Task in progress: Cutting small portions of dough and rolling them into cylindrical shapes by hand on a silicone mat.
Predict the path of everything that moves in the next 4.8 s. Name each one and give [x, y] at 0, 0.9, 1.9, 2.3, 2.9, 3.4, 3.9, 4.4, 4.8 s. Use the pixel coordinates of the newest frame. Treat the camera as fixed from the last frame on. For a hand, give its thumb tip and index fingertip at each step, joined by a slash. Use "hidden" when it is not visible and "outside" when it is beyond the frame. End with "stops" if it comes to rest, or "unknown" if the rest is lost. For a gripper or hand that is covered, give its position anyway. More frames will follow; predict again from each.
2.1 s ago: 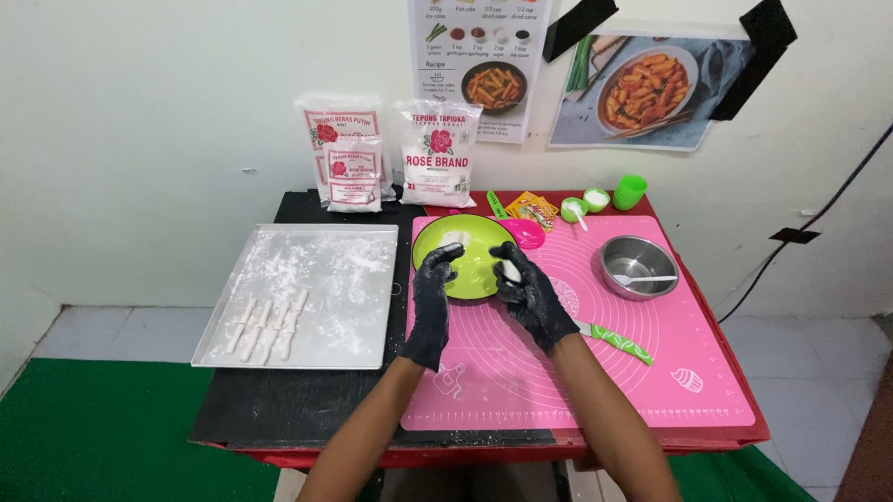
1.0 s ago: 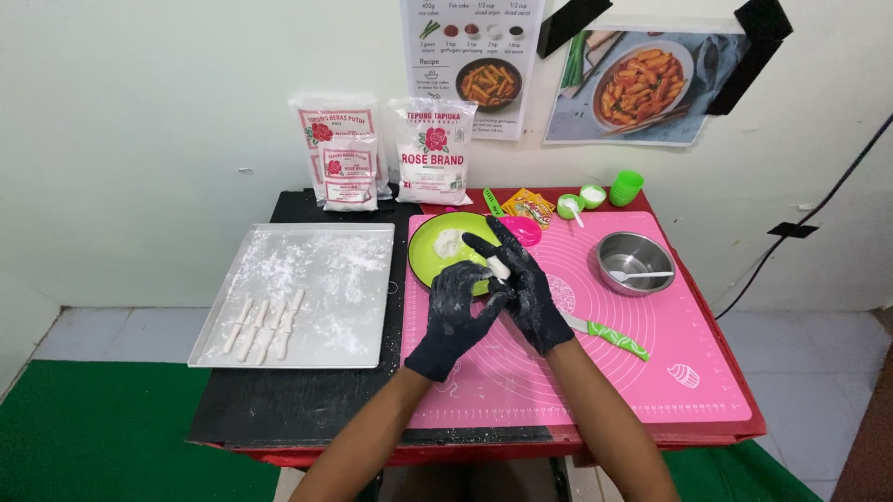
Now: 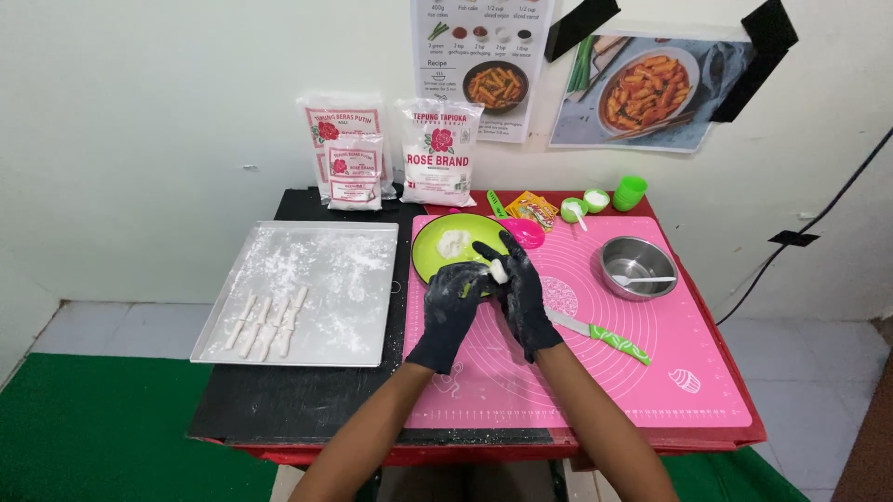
small piece of white dough: [498, 272] [475, 269] [481, 276] [458, 261] hidden hidden hidden hidden hidden
left hand: [487, 276]/[484, 273] [480, 281]/[470, 256] [491, 280]/[487, 253] [461, 255]/[472, 253] [429, 246]/[469, 237] [487, 276]/[487, 262] [428, 242]/[451, 256] [431, 247]/[457, 231] [520, 307]/[511, 261]
right hand: [496, 256]/[501, 226] [471, 261]/[466, 239] [496, 251]/[481, 250] [484, 266]/[475, 232] [520, 241]/[511, 272] [492, 248]/[469, 262] [452, 280]/[454, 249] [514, 245]/[497, 236] [503, 233]/[487, 250]

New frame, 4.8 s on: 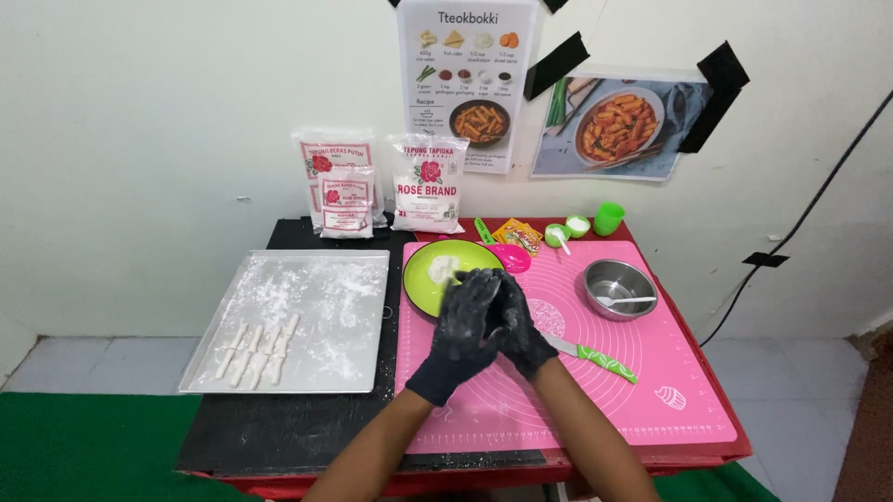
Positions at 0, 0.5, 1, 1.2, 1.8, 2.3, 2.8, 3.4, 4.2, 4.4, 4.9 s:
left hand: [508, 326]/[498, 281] [428, 266]/[439, 275] [418, 266]/[457, 255] [410, 271]/[448, 260] [505, 319]/[494, 281] [425, 269]/[435, 273] [445, 269]/[454, 275] [428, 266]/[438, 252] [418, 262]/[443, 254] [460, 269]/[464, 266] [456, 234]/[463, 217]
right hand: [490, 255]/[475, 271] [467, 287]/[454, 285] [432, 307]/[430, 274] [462, 280]/[466, 278] [482, 278]/[479, 288] [460, 295]/[447, 300] [445, 304]/[452, 260] [433, 313]/[448, 287] [433, 320]/[435, 291] [447, 283]/[480, 274] [465, 243]/[477, 237]

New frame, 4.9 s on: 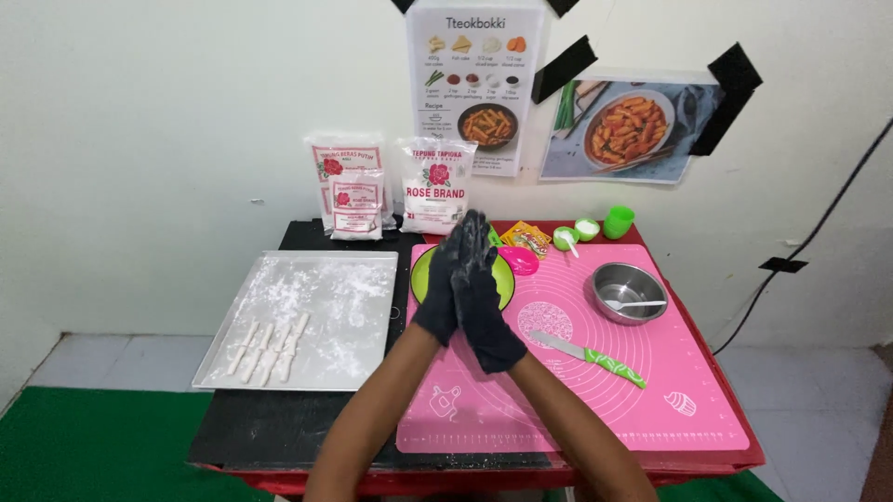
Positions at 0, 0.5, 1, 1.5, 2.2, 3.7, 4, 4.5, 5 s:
left hand: [463, 236]/[470, 220] [401, 203]/[423, 190] [522, 253]/[523, 215] [429, 210]/[443, 229] [452, 247]/[475, 257] [443, 260]/[468, 272] [441, 259]/[471, 268] [420, 262]/[474, 253] [410, 262]/[474, 246]
right hand: [470, 245]/[483, 239] [463, 214]/[460, 221] [517, 199]/[504, 212] [463, 215]/[438, 235] [461, 275]/[461, 271] [443, 276]/[448, 278] [440, 277]/[446, 279] [440, 275]/[449, 279] [445, 285]/[453, 274]

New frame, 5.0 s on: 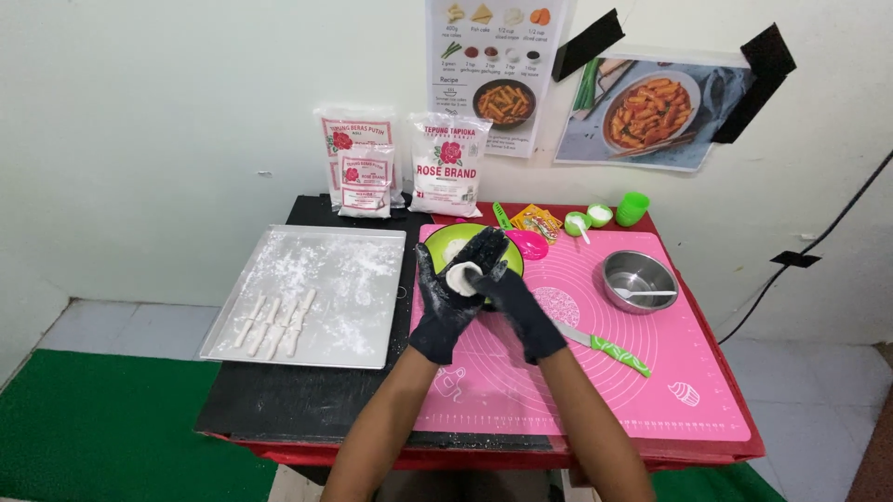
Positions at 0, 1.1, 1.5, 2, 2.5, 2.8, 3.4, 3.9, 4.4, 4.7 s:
white plastic spoon: [642, 293] [613, 296] [623, 292] [632, 284] [576, 257] [484, 259] [616, 285] stops
left hand: [418, 245]/[485, 231] [413, 253]/[473, 230] [414, 252]/[474, 229] [414, 254]/[474, 231] [413, 261]/[475, 235] [412, 261]/[472, 236] [412, 256]/[469, 234] [409, 263]/[473, 237] [415, 261]/[475, 241] [416, 259]/[471, 241]
right hand: [453, 270]/[461, 258] [612, 315]/[607, 307] [643, 297]/[646, 289] [646, 274]/[649, 281] [601, 267]/[592, 254] [511, 268]/[506, 272] [635, 291]/[642, 289] [567, 271]/[569, 266] [478, 278]/[482, 267] [464, 305]/[459, 288]

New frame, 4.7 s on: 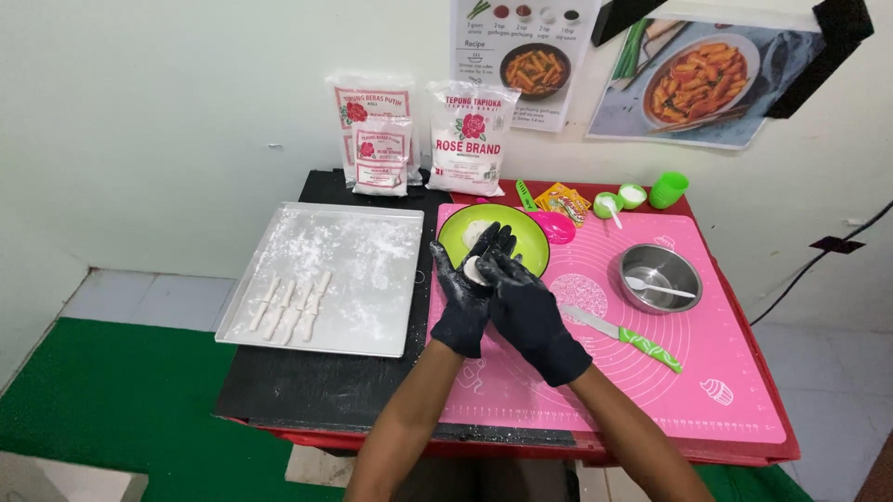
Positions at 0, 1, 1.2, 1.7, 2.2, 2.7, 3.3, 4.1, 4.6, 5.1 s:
left hand: [435, 240]/[494, 222] [434, 243]/[496, 224] [440, 242]/[499, 225] [447, 238]/[498, 225] [431, 235]/[500, 224] [431, 229]/[503, 219] [425, 231]/[490, 214] [415, 237]/[481, 212] [417, 235]/[481, 214] [422, 232]/[490, 214]
right hand: [485, 290]/[480, 272] [475, 267]/[477, 260] [472, 249]/[490, 240] [485, 260]/[468, 250] [491, 291]/[480, 271] [479, 266]/[504, 215] [458, 239]/[469, 235] [475, 264]/[480, 244] [472, 275]/[468, 256] [468, 296]/[477, 285]

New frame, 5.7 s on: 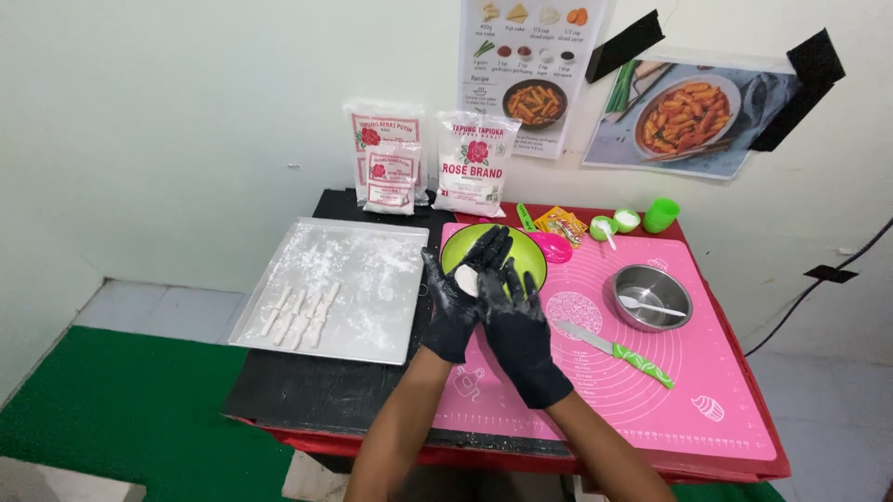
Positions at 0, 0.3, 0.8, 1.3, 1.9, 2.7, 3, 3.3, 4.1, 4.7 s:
small piece of white dough: [467, 280] [471, 283] [480, 288] [484, 290] [478, 289] [485, 295] [483, 297] [479, 296] [483, 300] [478, 289]
left hand: [423, 251]/[487, 231] [433, 252]/[487, 233] [434, 246]/[518, 238] [443, 246]/[520, 244] [446, 248]/[512, 247] [453, 246]/[509, 259] [445, 244]/[511, 247] [439, 248]/[516, 247] [444, 246]/[513, 246] [433, 250]/[501, 239]
right hand: [483, 303]/[482, 277] [495, 310]/[484, 279] [507, 309]/[492, 285] [491, 303]/[489, 288] [486, 284]/[487, 246] [486, 292]/[475, 270] [502, 297]/[480, 287] [504, 307]/[489, 295] [489, 286]/[507, 229] [481, 268]/[528, 225]

